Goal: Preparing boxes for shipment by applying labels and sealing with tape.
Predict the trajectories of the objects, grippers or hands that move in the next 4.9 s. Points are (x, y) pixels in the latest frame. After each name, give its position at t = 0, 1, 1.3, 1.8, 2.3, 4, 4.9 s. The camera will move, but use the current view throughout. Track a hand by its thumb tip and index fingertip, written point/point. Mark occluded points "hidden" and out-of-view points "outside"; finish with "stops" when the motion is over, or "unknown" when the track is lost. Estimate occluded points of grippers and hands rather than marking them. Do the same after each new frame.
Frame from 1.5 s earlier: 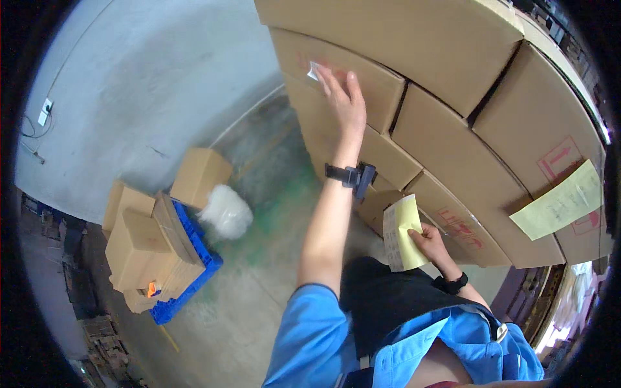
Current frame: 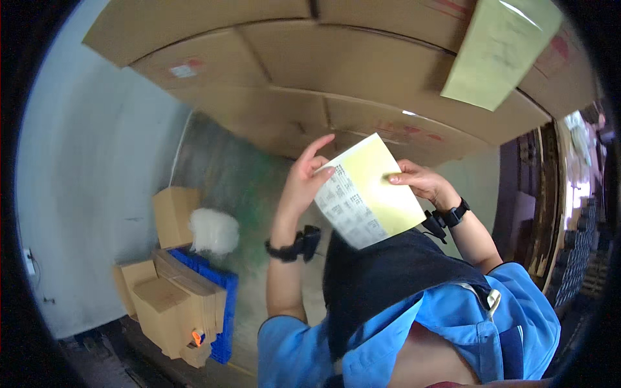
yellow label backing sheet: (369, 191) (374, 179) (371, 198) (365, 189) (343, 168) (314, 134) (335, 137)
small white label: hidden hidden hidden (347, 180) (264, 146) outside hidden
left hand: (335, 169)/(330, 138) (353, 193)/(353, 186) (352, 194)/(349, 187) (345, 178)/(346, 174) (250, 154)/(255, 150) outside outside
right hand: (386, 178)/(374, 177) (374, 195)/(364, 179) (377, 199)/(367, 186) (373, 183)/(364, 174) (357, 171)/(345, 156) (317, 148)/(321, 137) (334, 150)/(337, 149)

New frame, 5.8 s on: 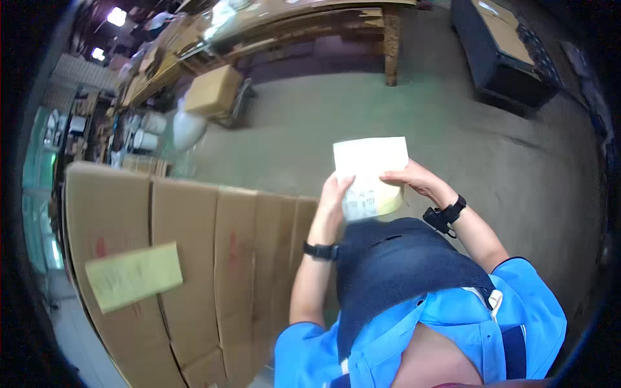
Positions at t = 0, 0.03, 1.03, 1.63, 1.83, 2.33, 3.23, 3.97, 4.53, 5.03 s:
yellow label backing sheet: (371, 178) (378, 168) (294, 87) (249, 80) (233, 69) (204, 42) (200, 58) (190, 57) hidden hidden
left hand: (352, 174)/(353, 165) (357, 166)/(358, 159) (277, 96)/(277, 95) (233, 87)/(235, 88) (214, 82)/(216, 84) (189, 77)/(193, 78) (186, 72)/(186, 72) (186, 66)/(186, 66) (224, 127)/(227, 129) (231, 99)/(234, 102)
right hand: (384, 172)/(377, 159) (389, 168)/(383, 157) (314, 77)/(314, 82) (256, 73)/(257, 78) (239, 62)/(240, 66) (209, 39)/(209, 43) (201, 56)/(201, 61) (191, 62)/(194, 65) (201, 53)/(202, 58) (219, 74)/(222, 76)

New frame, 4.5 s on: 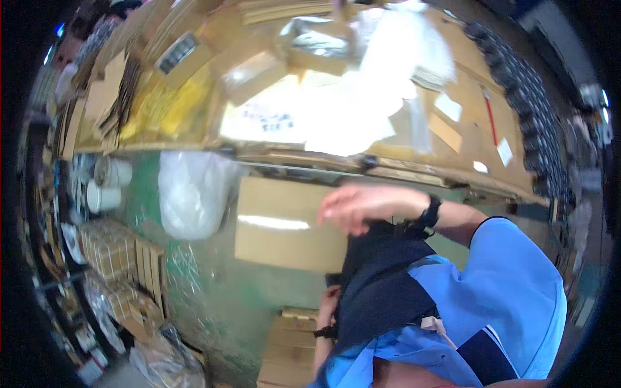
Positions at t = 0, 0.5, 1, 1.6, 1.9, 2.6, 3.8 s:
white work gloves: (318, 41) (318, 41) (318, 41) (319, 41) (299, 52) (290, 32) hidden
left hand: (332, 288)/(335, 287) (358, 267)/(355, 262) (434, 211)/(434, 205) (344, 49)/(341, 42) (314, 53)/(313, 44) (296, 24)/(295, 20) (512, 237)/(511, 237)
right hand: (325, 218)/(321, 226) (395, 286)/(389, 278) (460, 234)/(454, 228) (465, 205)/(461, 200) (456, 192)/(453, 187) (449, 180)/(447, 175) (497, 241)/(496, 236)

